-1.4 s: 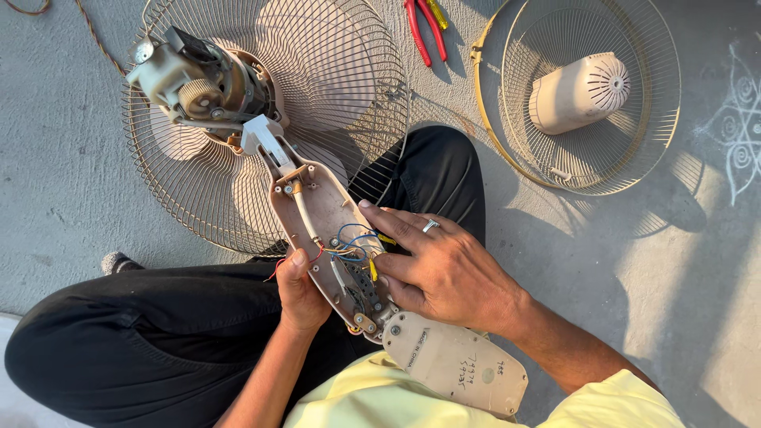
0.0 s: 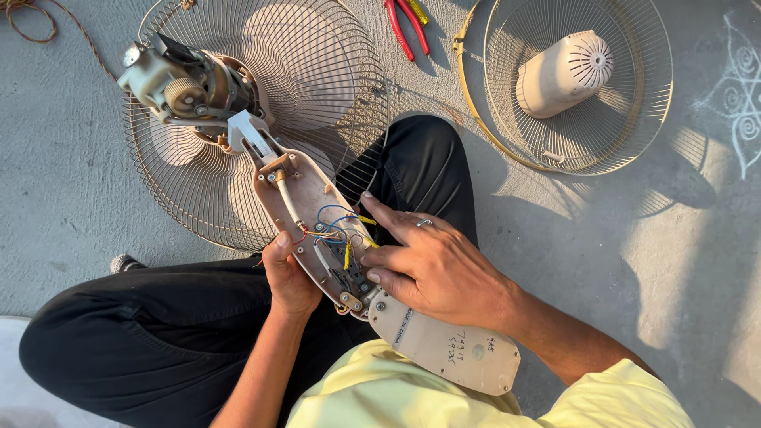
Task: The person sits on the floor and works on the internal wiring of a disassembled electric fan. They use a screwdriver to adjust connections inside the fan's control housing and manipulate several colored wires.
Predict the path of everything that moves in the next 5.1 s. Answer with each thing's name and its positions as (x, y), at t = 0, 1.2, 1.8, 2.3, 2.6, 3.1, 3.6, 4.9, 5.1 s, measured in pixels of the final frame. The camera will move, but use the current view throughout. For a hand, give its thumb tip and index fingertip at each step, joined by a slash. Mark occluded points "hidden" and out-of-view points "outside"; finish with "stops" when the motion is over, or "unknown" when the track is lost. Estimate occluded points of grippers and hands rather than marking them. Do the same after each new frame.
bundle of colored wires: (338, 235) (332, 234) (336, 238) (346, 232) (345, 226) (350, 221) (350, 220) (335, 242) (339, 244)
left hand: (279, 236)/(322, 218) (289, 232)/(325, 220) (286, 239)/(321, 216) (295, 235)/(325, 218) (291, 229)/(332, 218) (281, 240)/(331, 220) (282, 238)/(337, 217) (293, 256)/(315, 210) (292, 255)/(317, 215)
right hand: (379, 280)/(367, 261) (372, 283)/(370, 275) (366, 151)/(381, 100) (371, 146)/(369, 133) (370, 150)/(369, 141) stops

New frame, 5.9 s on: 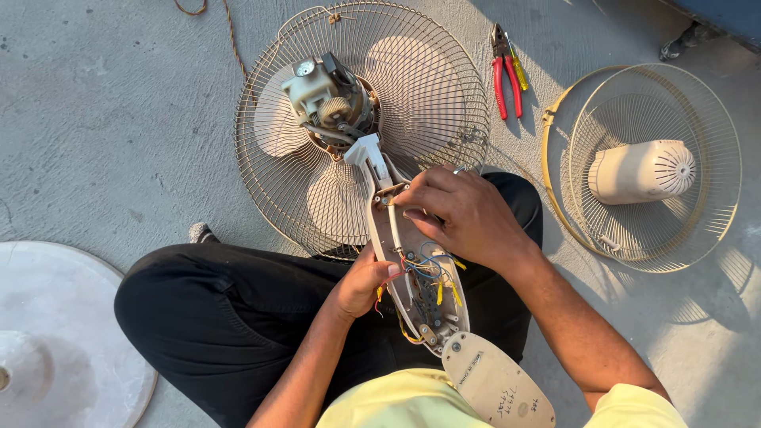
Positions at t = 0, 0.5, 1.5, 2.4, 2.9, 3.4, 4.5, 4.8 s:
bundle of colored wires: (428, 270) (429, 271) (430, 271) (432, 255) (429, 258) (426, 262) stops
left hand: (395, 269)/(413, 233) (398, 271)/(412, 231) (399, 268)/(414, 230) (398, 250)/(414, 231) (395, 253)/(409, 234) (398, 254)/(412, 236) stops
right hand: (408, 223)/(401, 202) (394, 216)/(398, 206) (431, 249)/(430, 226) (433, 240)/(431, 236) (432, 247)/(437, 238) (435, 286)/(424, 269) (442, 283)/(430, 270) (442, 283)/(435, 271)

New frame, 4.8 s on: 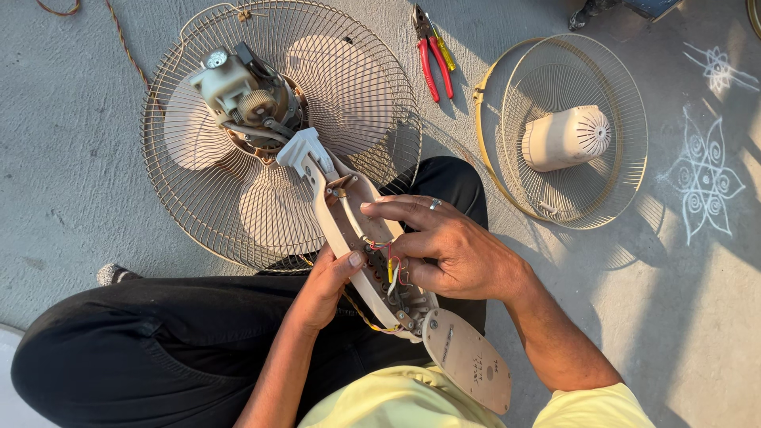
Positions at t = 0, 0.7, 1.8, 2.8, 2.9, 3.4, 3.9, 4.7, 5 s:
right hand: (404, 274)/(395, 263) (404, 271)/(385, 262) (432, 260)/(426, 247) (433, 244)/(426, 222) (422, 248)/(412, 223) (427, 240)/(417, 217) (431, 234)/(438, 203) (441, 225)/(443, 211) (442, 227)/(443, 207)

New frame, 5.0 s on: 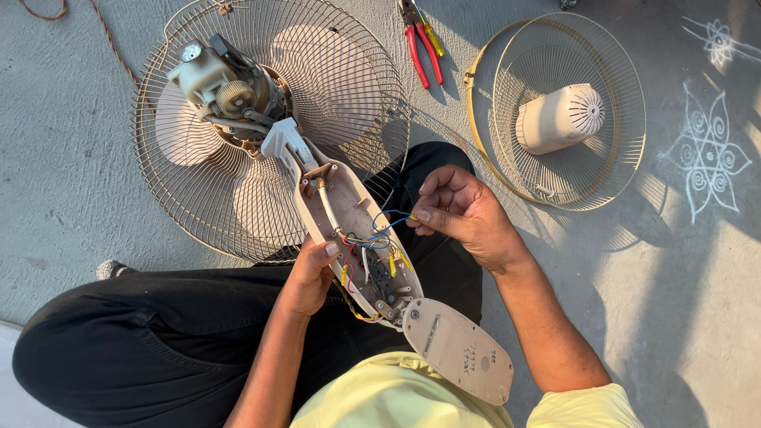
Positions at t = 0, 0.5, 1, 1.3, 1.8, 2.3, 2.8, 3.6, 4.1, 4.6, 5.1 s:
right hand: (424, 211)/(425, 191) (420, 208)/(411, 200) (403, 230)/(384, 216) (384, 232)/(372, 219) (397, 210)/(394, 203) (439, 249)/(425, 246) (398, 285)/(388, 239) (401, 237)/(398, 227) (403, 232)/(401, 223) (403, 229)/(400, 219) (407, 251)/(402, 239)

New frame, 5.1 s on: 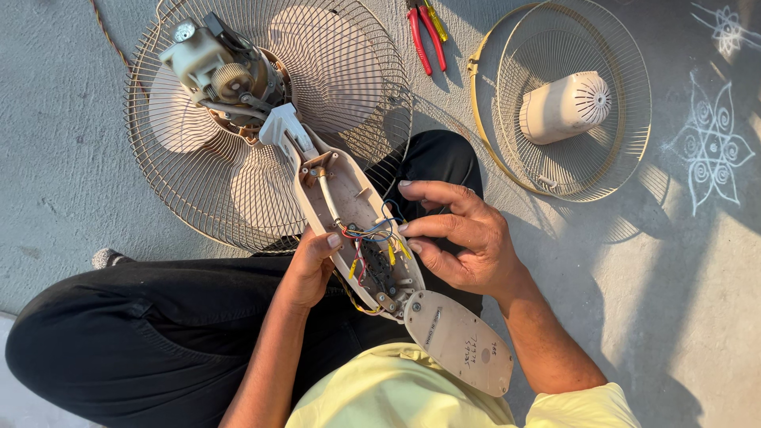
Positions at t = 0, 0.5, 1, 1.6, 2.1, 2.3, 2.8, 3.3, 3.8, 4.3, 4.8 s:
disassembled electric fan: (315, 163) (318, 163) (317, 161) (317, 160) (316, 159) (314, 159) (319, 151) (330, 160) (327, 157) (331, 157) (331, 164)
bundle of colored wires: (371, 233) (370, 242) (379, 230) (378, 234) (378, 232) (375, 231) (379, 222) (393, 232) stops
left hand: (336, 240)/(352, 212) (337, 238)/(357, 211) (336, 239)/(351, 208) (337, 238)/(350, 211) (336, 236)/(350, 211) (334, 238)/(350, 211) (301, 200)/(324, 169) (345, 182)/(341, 162) (341, 195)/(357, 168) (343, 195)/(347, 164) (344, 202)/(348, 172)
right hand: (411, 244)/(407, 231) (372, 281)/(367, 269) (407, 231)/(411, 219) (423, 242)/(416, 230) (420, 241)/(418, 219) (421, 243)/(416, 213) (398, 216)/(392, 196) (445, 117)/(438, 103) (445, 2)/outside (447, 11)/outside (356, 17)/(334, 6)

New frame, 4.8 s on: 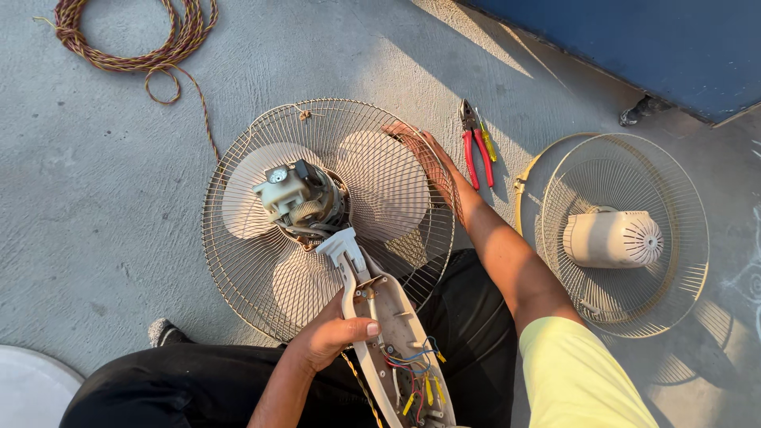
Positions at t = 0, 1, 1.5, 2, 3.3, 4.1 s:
disassembled electric fan: (363, 281) (353, 280) (348, 281) stops
bundle of colored wires: (415, 364) (405, 358) (401, 360) (398, 364) (398, 359) (401, 359)
black-handled screwdriver: hidden (542, 240) (400, 284) (389, 274) (375, 278) (370, 283)
left hand: (371, 327)/(378, 284) (343, 292)/(377, 278) (325, 298)/(381, 277) (317, 311)/(388, 284) (324, 304)/(388, 277) (326, 308)/(388, 281)
right hand: (403, 138)/(385, 127) (574, 230)/(563, 211) (412, 288)/(433, 246) (405, 283)/(424, 244) (382, 255)/(402, 254) (376, 254)/(384, 251)

